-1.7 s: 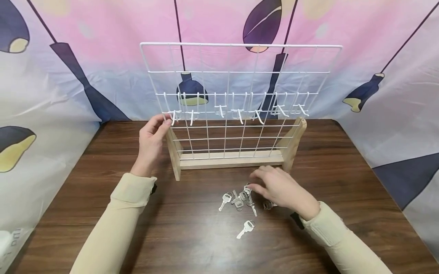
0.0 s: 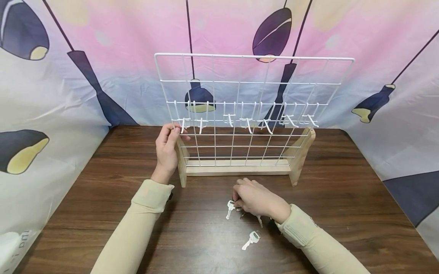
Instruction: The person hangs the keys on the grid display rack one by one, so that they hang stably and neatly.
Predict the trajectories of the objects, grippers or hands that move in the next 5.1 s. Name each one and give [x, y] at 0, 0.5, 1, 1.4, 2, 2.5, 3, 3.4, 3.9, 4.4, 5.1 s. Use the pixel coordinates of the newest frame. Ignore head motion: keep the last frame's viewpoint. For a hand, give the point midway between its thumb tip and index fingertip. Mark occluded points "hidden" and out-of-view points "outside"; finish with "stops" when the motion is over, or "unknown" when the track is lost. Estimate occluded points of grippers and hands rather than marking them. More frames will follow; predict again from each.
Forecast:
silver key with ring: [230, 209] [231, 210] [229, 210] [227, 211] [215, 198] [208, 166] [196, 159] [188, 152] [185, 148] [184, 147] [185, 142]
right hand: [230, 205] [235, 204] [232, 204] [227, 204] [211, 191] [203, 161] [190, 151] [183, 146] [181, 141] stops

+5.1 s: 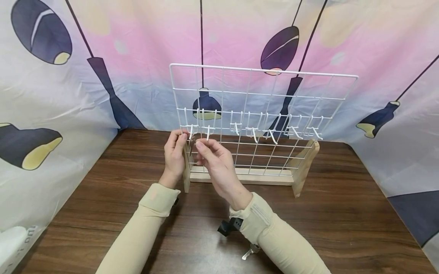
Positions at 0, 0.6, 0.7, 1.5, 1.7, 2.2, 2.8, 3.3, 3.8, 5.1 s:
silver key with ring: hidden [248, 215] [248, 215] [248, 215] [248, 216] [247, 215] [246, 216] [247, 218] [247, 219] [242, 205]
right hand: [191, 145] [217, 158] [222, 162] [250, 206] [255, 211] [253, 214] [249, 213] [250, 212] [252, 212] [242, 197]

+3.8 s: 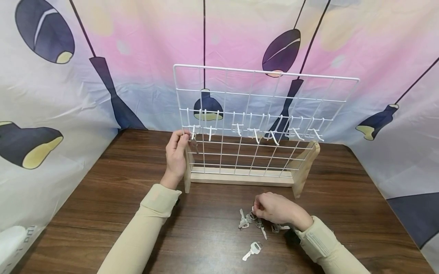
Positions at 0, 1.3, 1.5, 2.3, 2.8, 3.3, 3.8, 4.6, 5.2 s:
silver key with ring: [248, 219] [244, 206] [242, 198] [226, 171] [215, 161] [212, 157] [211, 155] [211, 153] [210, 148]
right hand: [252, 213] [243, 197] [240, 190] [225, 165] [214, 155] [210, 148] [209, 147] [208, 147] [215, 150]

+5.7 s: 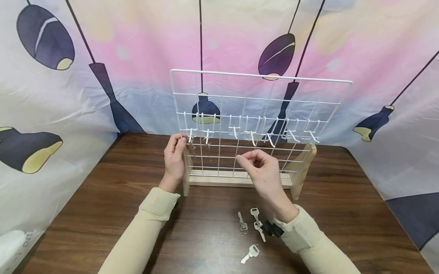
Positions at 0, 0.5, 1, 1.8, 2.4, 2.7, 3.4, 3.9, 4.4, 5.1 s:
right hand: [234, 159] [246, 171] [253, 184] [266, 223] [268, 229] [268, 229] [267, 229] [267, 228] [266, 226] [268, 224]

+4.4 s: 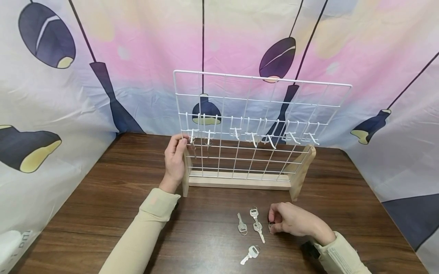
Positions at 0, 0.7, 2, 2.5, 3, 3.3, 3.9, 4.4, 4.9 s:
silver key with ring: [272, 228] [271, 226] [260, 207] [252, 192] [242, 175] [235, 168] [233, 157] [233, 151] [233, 149]
right hand: [265, 227] [268, 225] [257, 204] [251, 189] [241, 174] [236, 166] [233, 158] [233, 153] [232, 151]

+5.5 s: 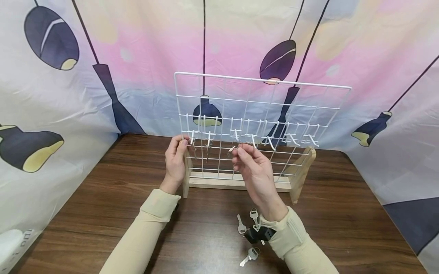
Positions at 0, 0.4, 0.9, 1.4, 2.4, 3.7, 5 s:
right hand: [233, 150] [233, 150] [235, 151] [234, 166] [233, 215] [237, 225] [240, 229]

